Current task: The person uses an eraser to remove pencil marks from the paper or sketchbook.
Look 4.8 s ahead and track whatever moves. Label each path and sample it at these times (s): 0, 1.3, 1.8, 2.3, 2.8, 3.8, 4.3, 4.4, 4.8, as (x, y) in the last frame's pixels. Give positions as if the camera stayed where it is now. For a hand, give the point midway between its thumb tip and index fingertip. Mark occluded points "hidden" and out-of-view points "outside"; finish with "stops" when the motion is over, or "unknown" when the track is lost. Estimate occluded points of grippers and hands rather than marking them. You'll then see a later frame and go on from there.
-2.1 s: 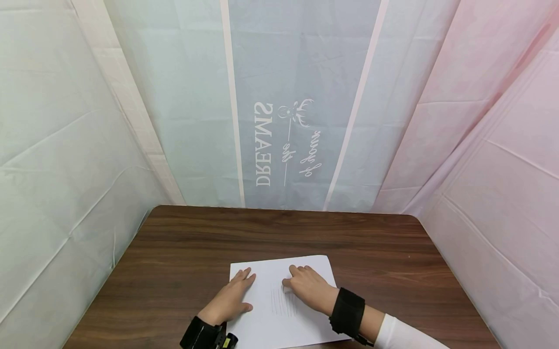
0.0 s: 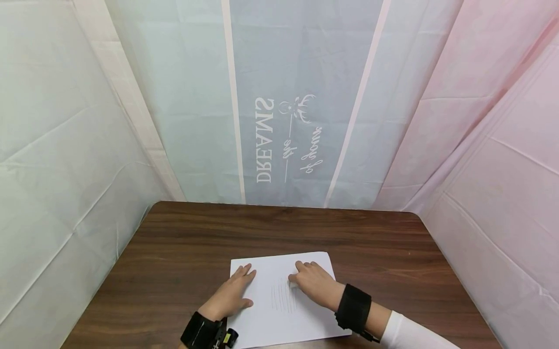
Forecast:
right hand: (298, 286) (302, 286) (304, 286) (305, 286) (307, 286) (309, 287) (310, 286) (310, 286) (309, 281)

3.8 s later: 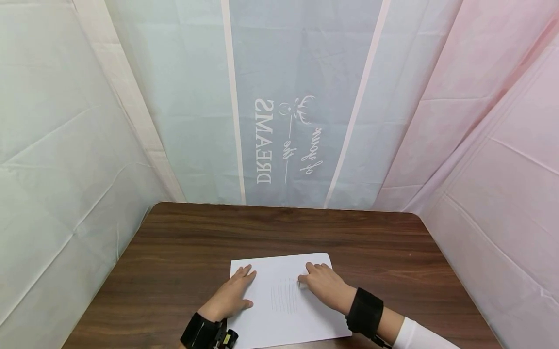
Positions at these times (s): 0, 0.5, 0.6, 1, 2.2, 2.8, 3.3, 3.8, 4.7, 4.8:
small white eraser: (302, 285) (302, 285) (302, 285) (301, 280) (292, 277) (275, 282) (269, 283) stops
right hand: (309, 287) (310, 287) (310, 286) (308, 282) (298, 280) (280, 285) (273, 286) stops

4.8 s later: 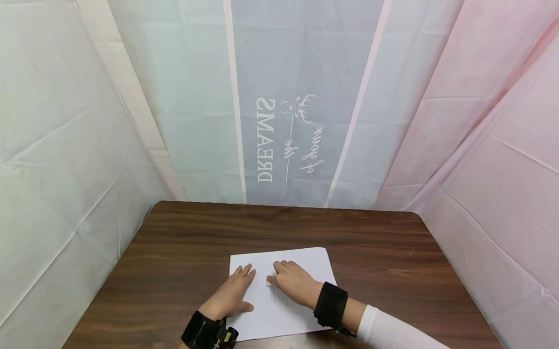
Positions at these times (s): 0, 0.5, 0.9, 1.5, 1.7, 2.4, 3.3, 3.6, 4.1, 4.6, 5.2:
small white eraser: (270, 284) (271, 284) (272, 284) (273, 284) (274, 284) (276, 283) (279, 283) (280, 283) (281, 284) stops
right hand: (276, 285) (278, 285) (278, 285) (280, 285) (280, 285) (282, 284) (286, 285) stops

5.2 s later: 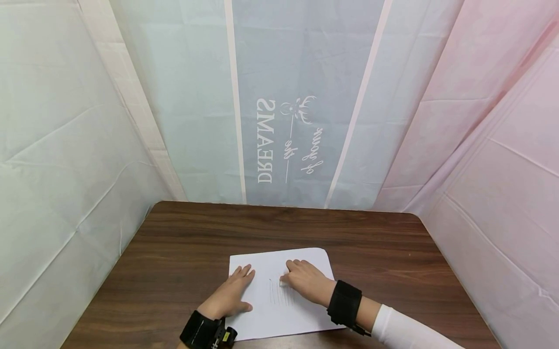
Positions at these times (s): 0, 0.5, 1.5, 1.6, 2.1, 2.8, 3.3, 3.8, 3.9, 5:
small white eraser: (284, 284) (285, 283) (287, 283) (287, 283) (289, 283) (291, 283) (293, 282) (294, 283) (294, 283) (298, 282)
right hand: (290, 286) (291, 285) (294, 285) (294, 285) (295, 285) (297, 284) (298, 284) (300, 284) stops

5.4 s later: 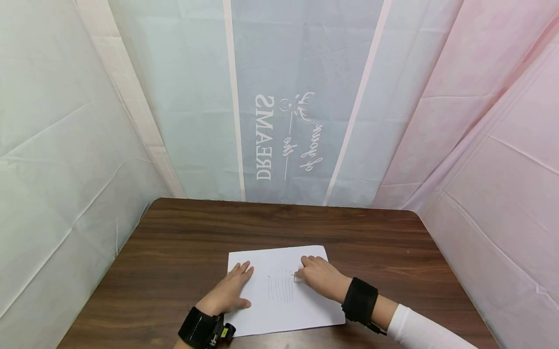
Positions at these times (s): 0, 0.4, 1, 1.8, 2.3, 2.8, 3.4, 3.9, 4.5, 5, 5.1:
small white eraser: (298, 279) (299, 279) (300, 279) (301, 278) (289, 272) (273, 279) (267, 285) stops
right hand: (304, 281) (305, 281) (307, 282) (307, 283) (294, 278) (277, 284) stops

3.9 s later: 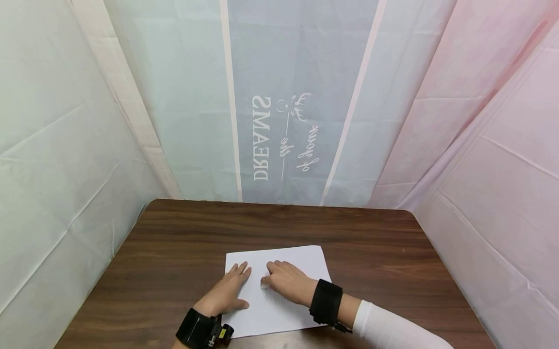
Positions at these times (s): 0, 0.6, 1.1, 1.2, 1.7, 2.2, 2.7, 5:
small white eraser: (265, 286) (266, 286) (266, 287) (266, 286) (268, 286) (269, 286) (270, 285) (276, 285)
right hand: (270, 289) (271, 287) (271, 287) (272, 287) (274, 287) (274, 287) (275, 286) (281, 286)

